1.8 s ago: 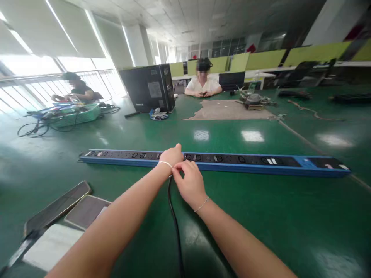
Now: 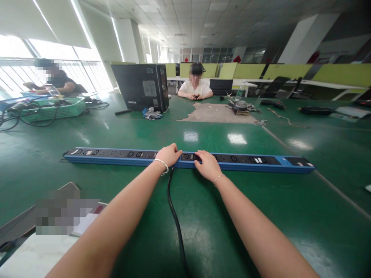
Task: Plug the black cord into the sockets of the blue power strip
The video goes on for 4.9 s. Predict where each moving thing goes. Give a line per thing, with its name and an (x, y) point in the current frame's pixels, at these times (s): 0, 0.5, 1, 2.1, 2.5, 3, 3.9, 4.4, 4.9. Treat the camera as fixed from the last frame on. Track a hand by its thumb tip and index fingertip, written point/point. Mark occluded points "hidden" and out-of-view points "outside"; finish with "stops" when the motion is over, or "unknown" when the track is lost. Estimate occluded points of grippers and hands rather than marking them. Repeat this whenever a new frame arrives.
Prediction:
black power cord with plug: (173, 210) (173, 208) (174, 211) (220, 210) (220, 211) (214, 211) (213, 208) (212, 210) (214, 207)
left hand: (179, 151)/(176, 153) (170, 161)/(172, 152) (170, 161)/(172, 151) (179, 163)/(172, 151) unknown
right hand: (196, 160)/(194, 154) (173, 155)/(175, 155) (175, 153)/(177, 153) (209, 152)/(210, 154) (205, 152)/(208, 153) (205, 154)/(207, 154) (204, 155)/(205, 155) stops

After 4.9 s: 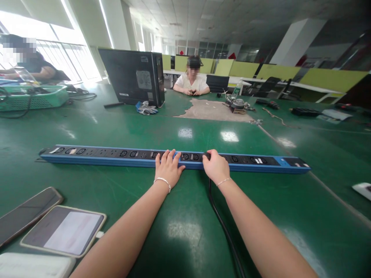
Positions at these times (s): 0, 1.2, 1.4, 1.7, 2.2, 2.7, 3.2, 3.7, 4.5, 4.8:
black power cord with plug: (214, 210) (273, 216) (271, 216) (267, 217) (265, 219) (264, 217) (270, 219) (299, 222) (299, 223) (296, 221)
right hand: (205, 157)/(207, 154) (247, 154)/(251, 157) (246, 156)/(249, 157) (245, 157)/(250, 158) (245, 157)/(250, 158) (245, 157)/(249, 157) (254, 151)/(259, 151) (281, 158)/(283, 160) (273, 158)/(277, 159) (272, 159)/(276, 159)

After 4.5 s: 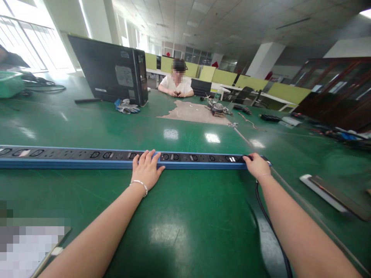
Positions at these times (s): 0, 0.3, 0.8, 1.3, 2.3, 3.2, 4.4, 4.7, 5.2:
black power cord with plug: (264, 212) (262, 211) (262, 212) (262, 213) (284, 211) (243, 205) (246, 202) (245, 202) (240, 205)
right hand: (245, 157)/(248, 158) (244, 157)/(248, 158) (244, 158)/(247, 159) (245, 157)/(248, 158) (262, 139)/(262, 142) (224, 154)/(226, 155) (222, 153)/(225, 155) (222, 155)/(225, 156) (222, 156)/(225, 157)

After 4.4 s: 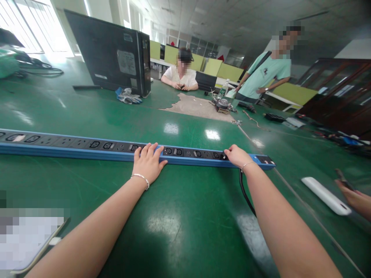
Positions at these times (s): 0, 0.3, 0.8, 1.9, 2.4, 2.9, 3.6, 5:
black power cord with plug: (247, 200) (245, 200) (240, 203) (255, 209) (220, 203) (214, 205) (210, 207) (205, 207)
right hand: (225, 150)/(228, 152) (225, 152)/(228, 153) (225, 153)/(228, 155) (240, 145)/(242, 146) (199, 149)/(198, 151) (193, 145)/(193, 147) (192, 145)/(192, 147) (189, 149)/(190, 149)

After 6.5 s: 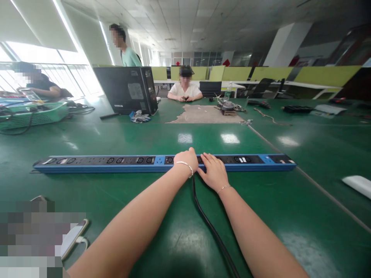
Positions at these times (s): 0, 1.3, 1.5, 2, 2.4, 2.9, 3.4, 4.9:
black power cord with plug: (202, 213) (199, 216) (199, 216) (206, 201) (158, 215) (157, 216) (158, 214) (135, 218)
left hand: (195, 158)/(191, 155) (192, 155)/(189, 155) (192, 155)/(189, 155) (191, 134)/(186, 132) (159, 151)/(156, 154) (162, 156)/(157, 156) (163, 157)/(158, 157) (127, 150)/(124, 152)

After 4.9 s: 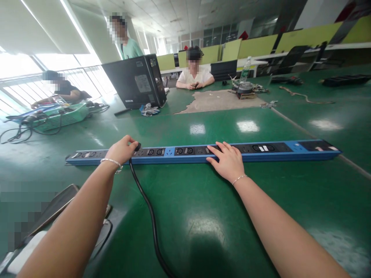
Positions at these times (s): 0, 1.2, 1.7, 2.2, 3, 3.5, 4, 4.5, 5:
black power cord with plug: (150, 206) (148, 207) (151, 210) (147, 208) (167, 207) stops
left hand: (137, 144)/(135, 146) (143, 149)/(141, 150) (144, 149)/(141, 150) (139, 144)/(136, 144) (166, 146)/(164, 148) (169, 147)/(166, 149) stops

